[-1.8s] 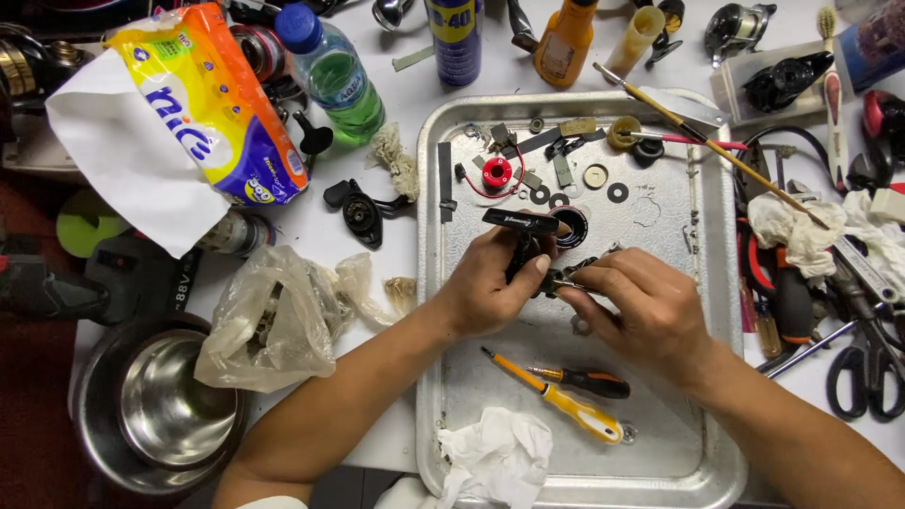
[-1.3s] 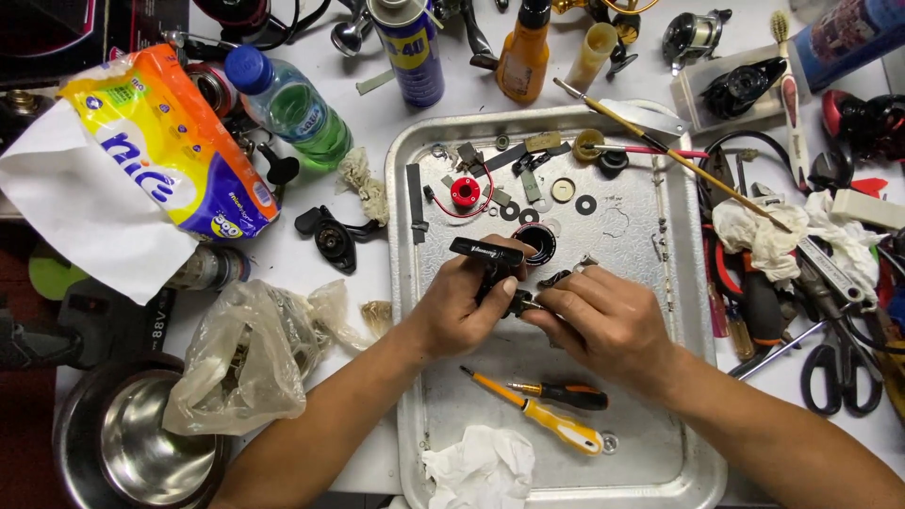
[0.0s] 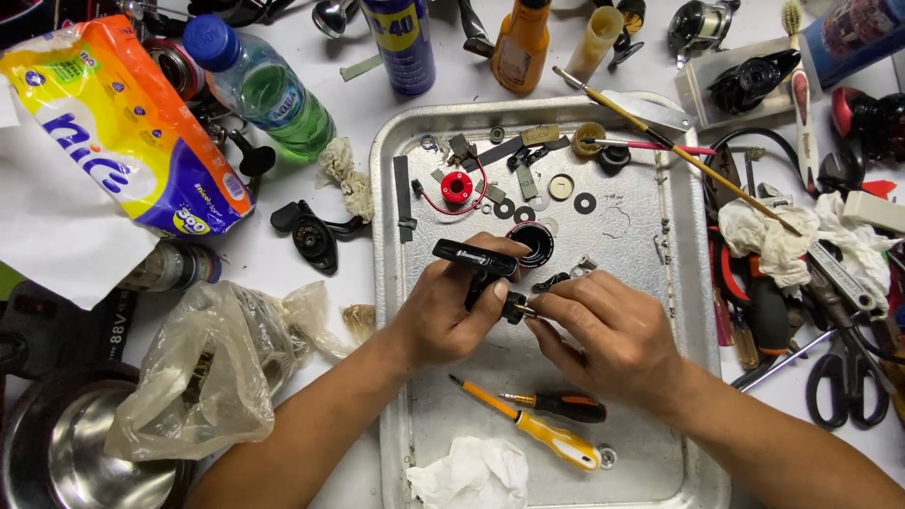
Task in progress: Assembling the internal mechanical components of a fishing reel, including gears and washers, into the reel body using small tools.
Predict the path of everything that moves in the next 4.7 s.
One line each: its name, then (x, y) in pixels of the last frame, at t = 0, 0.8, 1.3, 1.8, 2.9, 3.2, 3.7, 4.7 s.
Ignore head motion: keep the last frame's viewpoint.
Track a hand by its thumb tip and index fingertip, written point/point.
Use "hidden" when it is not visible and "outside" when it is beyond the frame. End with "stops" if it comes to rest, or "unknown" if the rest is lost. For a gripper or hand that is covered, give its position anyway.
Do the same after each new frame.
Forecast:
black fishing reel body: (486, 279) (491, 285) (492, 289) (494, 284) (493, 282) (482, 280) (440, 276) (450, 290)
crumpled stained tissue: (768, 239) (768, 239) (768, 239) (768, 239) (768, 239) (768, 239) (757, 242) (734, 249)
left hand: (500, 279)/(526, 249) (503, 287)/(532, 260) (504, 290)/(531, 266) (512, 291)/(529, 256) (511, 295)/(532, 251) (499, 284)/(521, 241) (456, 258)/(482, 233) (463, 264)/(494, 252)
right hand: (529, 316)/(527, 306) (528, 325)/(523, 318) (529, 332)/(527, 326) (529, 334)/(524, 329) (526, 340)/(519, 337) (533, 341)/(528, 309) (679, 251)/(710, 217) (762, 278)/(767, 264)

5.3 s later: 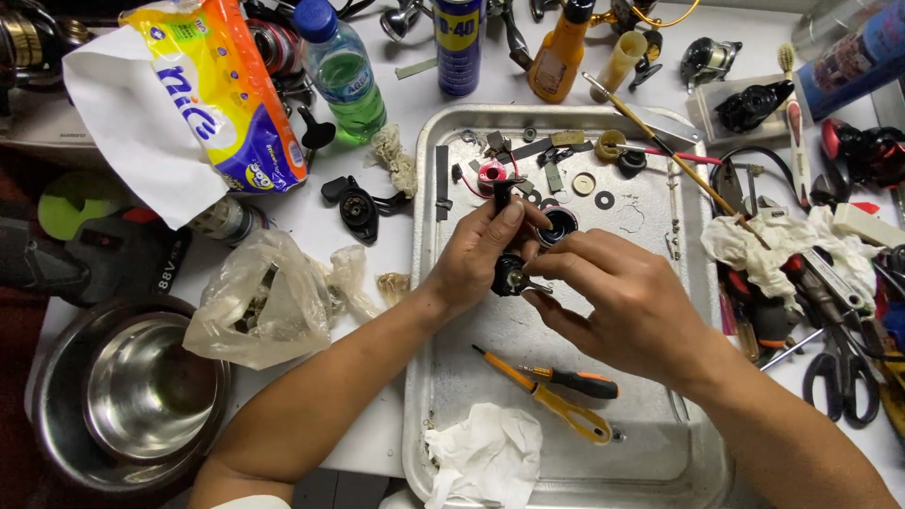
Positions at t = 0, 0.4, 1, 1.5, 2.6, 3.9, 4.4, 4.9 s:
left hand: (517, 211)/(543, 226) (517, 210)/(544, 226) (517, 210)/(544, 227) (515, 208)/(542, 226) (513, 207)/(543, 227) (492, 193)/(540, 218) (498, 202)/(542, 225) (507, 208)/(546, 227)
right hand: (528, 294)/(529, 270) (526, 278)/(527, 271) (521, 275)/(534, 272) (523, 276)/(536, 274) (525, 280)/(529, 273) (515, 293)/(531, 264) (520, 286)/(527, 275) (524, 285)/(524, 276)

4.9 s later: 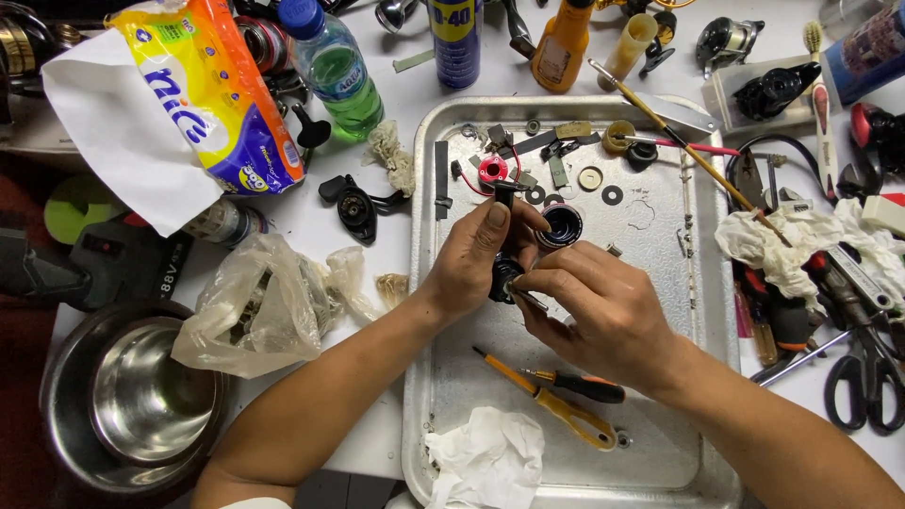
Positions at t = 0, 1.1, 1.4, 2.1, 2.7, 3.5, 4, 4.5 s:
black fishing reel body: (503, 257) (506, 258) (505, 257) (504, 258) (488, 257) (478, 246) (483, 249) (496, 254)
left hand: (502, 212)/(546, 229) (500, 216)/(545, 231) (500, 214)/(545, 230) (499, 213)/(545, 230) (478, 212)/(535, 226) (456, 196)/(512, 214) (452, 194)/(519, 212) (478, 212)/(537, 225)
right hand: (521, 292)/(521, 283) (518, 297)/(519, 288) (517, 296)/(520, 286) (519, 296)/(519, 286) (510, 309)/(518, 286) (500, 317)/(498, 288) (520, 306)/(514, 295) (514, 295)/(508, 287)

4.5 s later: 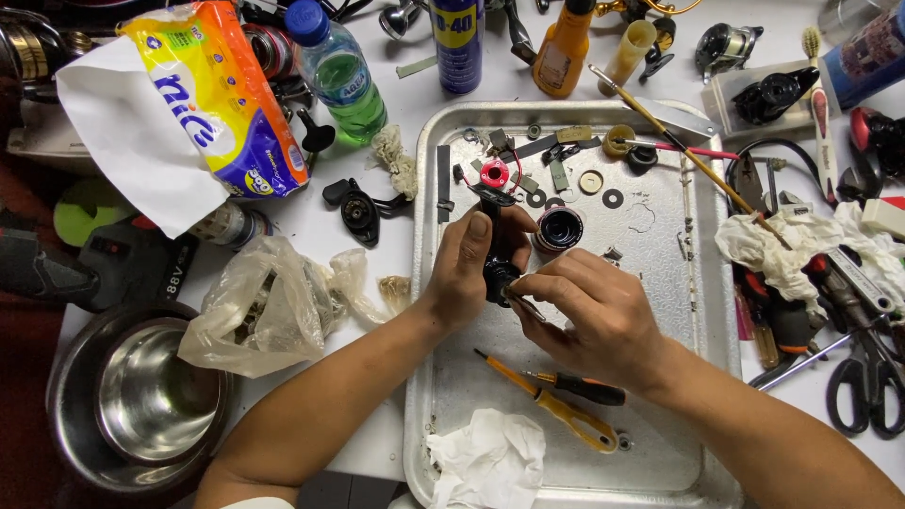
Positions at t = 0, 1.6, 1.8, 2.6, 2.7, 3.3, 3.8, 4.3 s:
black fishing reel body: (496, 256) (467, 245) (451, 231) (428, 203) (425, 204) (429, 206) (430, 206) (453, 227)
left hand: (479, 214)/(538, 227) (430, 189)/(508, 200) (411, 175)/(483, 189) (383, 153)/(449, 157) (384, 153)/(450, 158) (388, 154)/(454, 160) (387, 154)/(457, 161) (471, 185)/(490, 194)

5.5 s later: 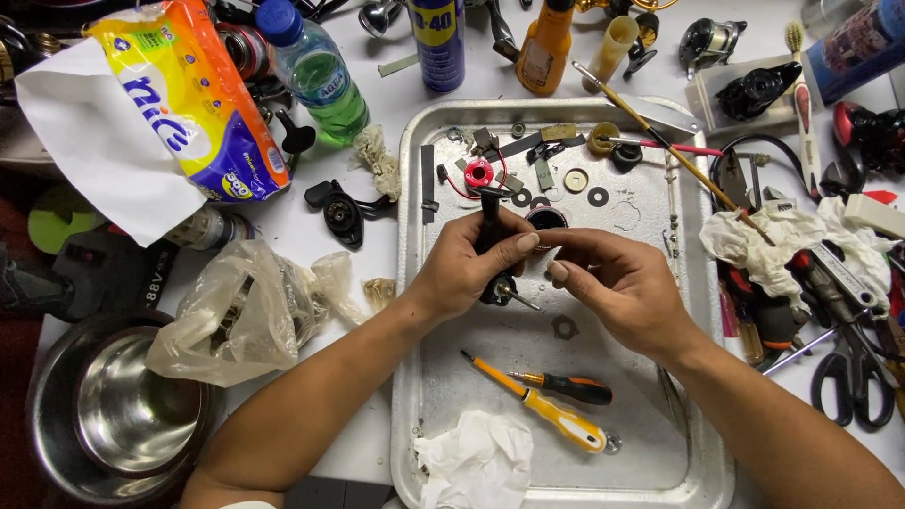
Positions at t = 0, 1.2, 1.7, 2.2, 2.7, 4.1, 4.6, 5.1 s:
black fishing reel body: (493, 259) (503, 268) (502, 270) (488, 260) (483, 265) (477, 265) (492, 280) (497, 272)
metal tweezers: (670, 394) (670, 394) (670, 394) (670, 394) (670, 394) (512, 445) (606, 259) (592, 271)
tiny wire retaining clip: hidden (549, 262) (551, 266) (537, 246) (532, 248) (525, 247) (546, 275) (546, 271)
left hand: (532, 241)/(536, 237) (546, 267)/(545, 263) (544, 268)/(548, 263) (530, 244)/(535, 242) (522, 251)/(521, 247) (514, 250)/(515, 242) (540, 266)/(543, 266) (542, 268)/(548, 265)
right hand: (552, 264)/(540, 235) (554, 260)/(553, 258) (557, 259)/(555, 259) (589, 243)/(597, 249) (658, 369)/(680, 351) (511, 451)/(512, 435) (613, 264)/(619, 254) (578, 279)/(571, 260)

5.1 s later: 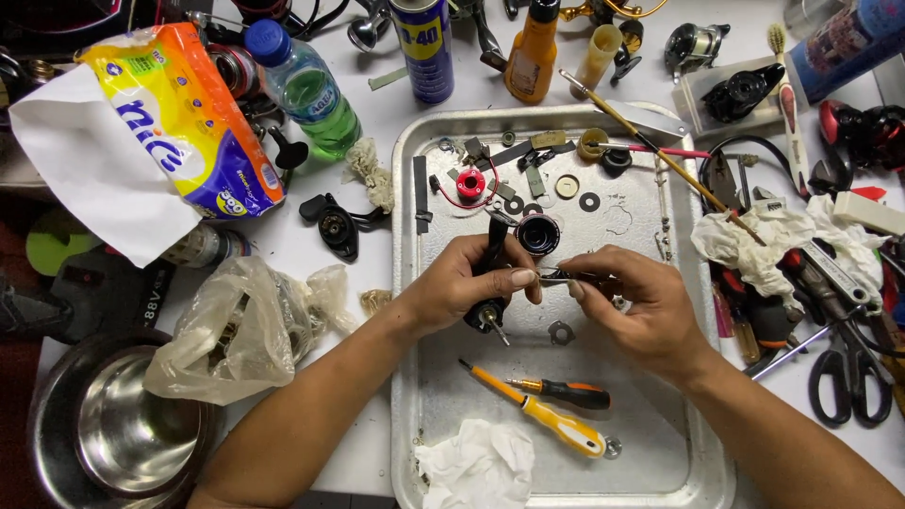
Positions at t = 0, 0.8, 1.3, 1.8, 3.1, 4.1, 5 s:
metal tweezers: (583, 276) (594, 281) (574, 287) (567, 292) (568, 298) (551, 324) (555, 322)
tiny wire retaining clip: (537, 277) (539, 277) (542, 283) (543, 288) (550, 294) (530, 324) (527, 320)
left hand: (534, 274)/(539, 271) (529, 279)/(538, 276) (534, 280)/(542, 277) (537, 284)/(546, 282) (544, 292)/(551, 290) (517, 261)/(533, 245) (523, 269)/(539, 248)
right hand: (570, 284)/(563, 266) (579, 284)/(569, 263) (579, 288)/(566, 275) (579, 296)/(566, 296) (578, 300)/(568, 304) (554, 323)/(549, 326) (547, 322)/(540, 325)

